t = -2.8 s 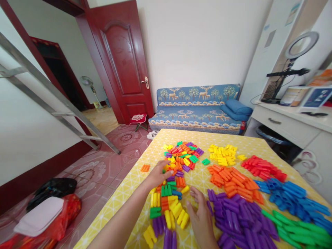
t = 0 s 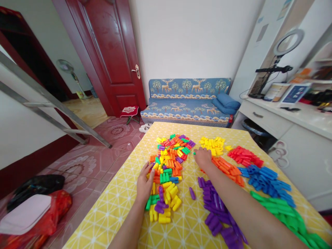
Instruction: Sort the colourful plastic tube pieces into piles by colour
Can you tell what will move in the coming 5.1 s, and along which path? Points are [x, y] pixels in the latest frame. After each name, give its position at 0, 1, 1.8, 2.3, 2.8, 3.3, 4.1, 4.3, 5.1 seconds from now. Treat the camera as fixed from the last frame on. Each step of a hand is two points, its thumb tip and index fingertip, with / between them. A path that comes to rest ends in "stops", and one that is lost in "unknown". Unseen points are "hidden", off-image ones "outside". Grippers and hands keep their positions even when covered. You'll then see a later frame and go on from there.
green tube piece: [195, 153] [316, 234] hidden hidden hidden hidden hidden hidden hidden
green tube piece: [186, 151] [186, 151] [186, 151] [184, 151] [191, 152] [313, 235] [302, 232] [306, 235] hidden
right hand: [196, 154]/[195, 152] [297, 224]/[303, 214] [207, 167]/[203, 162] [183, 154]/[187, 149] [193, 152]/[188, 152] [315, 226]/[311, 219] [313, 228]/[307, 214] [326, 234]/[324, 217] [185, 140]/[188, 137]

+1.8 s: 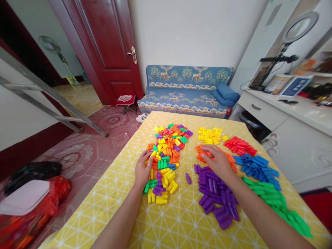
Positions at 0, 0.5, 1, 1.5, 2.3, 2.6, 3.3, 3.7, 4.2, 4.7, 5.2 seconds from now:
green tube piece: [184, 140] [182, 140] [189, 140] [295, 211] [285, 209] [288, 212] hidden hidden hidden hidden hidden
right hand: [204, 154]/[201, 150] [181, 143]/[184, 138] [191, 140]/[187, 140] [298, 205]/[294, 199] [295, 206]/[291, 195] [306, 210]/[306, 197] [184, 128]/[186, 126] [177, 128]/[180, 127] [171, 138]/[170, 139] [154, 168]/[149, 161] [174, 162]/[172, 155]

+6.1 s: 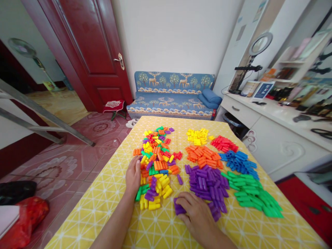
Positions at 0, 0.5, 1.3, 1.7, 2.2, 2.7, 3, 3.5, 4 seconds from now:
purple tube piece: [179, 206] [216, 198] [226, 199] [232, 202] [232, 202] [232, 202] [232, 202] hidden hidden
purple tube piece: [172, 163] [172, 163] [172, 163] [172, 163] [171, 162] [171, 164] [184, 161] [218, 180] [217, 177]
right hand: [182, 215]/[175, 207] [211, 199]/[209, 188] [223, 200]/[222, 187] [197, 184]/[192, 179] [173, 164]/[171, 160] [171, 167]/[171, 163] [183, 163]/[182, 161] [215, 181]/[216, 176] [214, 180]/[213, 180]

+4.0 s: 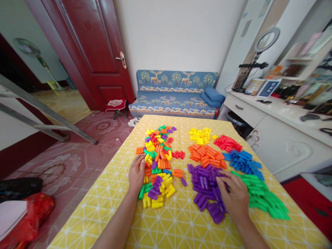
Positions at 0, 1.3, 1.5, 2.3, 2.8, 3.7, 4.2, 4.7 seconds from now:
orange tube piece: [178, 173] [212, 147] [210, 147] hidden hidden hidden hidden hidden
red tube piece: [176, 154] [176, 154] [176, 154] [176, 154] [176, 159] [219, 140] [226, 144] hidden
right hand: [218, 180]/[217, 180] [210, 148]/[209, 145] [209, 147]/[208, 145] [188, 154]/[184, 152] [178, 161]/[174, 159] [213, 143]/[215, 139] [225, 147]/[227, 147] [207, 144]/[205, 143]

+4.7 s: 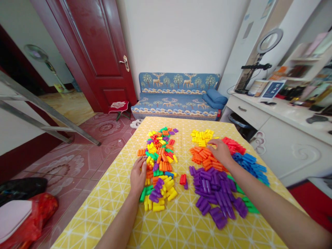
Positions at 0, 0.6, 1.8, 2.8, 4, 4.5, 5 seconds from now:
yellow tube piece: [170, 159] [170, 159] [195, 141] hidden hidden hidden hidden
orange tube piece: [165, 166] [165, 166] [165, 166] [165, 166] [164, 177] [169, 176] [170, 176]
right hand: [209, 147]/[207, 145] [170, 163]/[167, 158] [196, 143]/[195, 141] [171, 160]/[169, 152] [164, 185]/[160, 172] [166, 178]/[166, 173] [171, 175]/[171, 174]

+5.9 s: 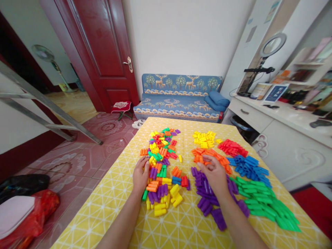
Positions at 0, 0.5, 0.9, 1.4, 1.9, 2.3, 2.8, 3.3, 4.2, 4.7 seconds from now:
orange tube piece: [203, 161] [228, 162] [225, 161] hidden hidden hidden hidden hidden hidden hidden
joined orange and yellow tube piece: [164, 181] [164, 181] [164, 181] [164, 182] [165, 183] [164, 185] [171, 182] [175, 185] [175, 185] [169, 183]
purple tube piece: [154, 197] [154, 197] [154, 197] [154, 197] [154, 198] [153, 198] [151, 216] stops
purple tube piece: [163, 190] [163, 190] [163, 190] [163, 190] [164, 196] [163, 197] [167, 223] [173, 231] stops
right hand: [199, 163]/[203, 158] [225, 163]/[228, 159] [226, 162]/[226, 159] [168, 199]/[163, 180] [162, 212]/[161, 187] [161, 227]/[160, 192] [172, 193]/[169, 181] [175, 191]/[175, 182] [179, 187]/[178, 183] [175, 188]/[171, 180]

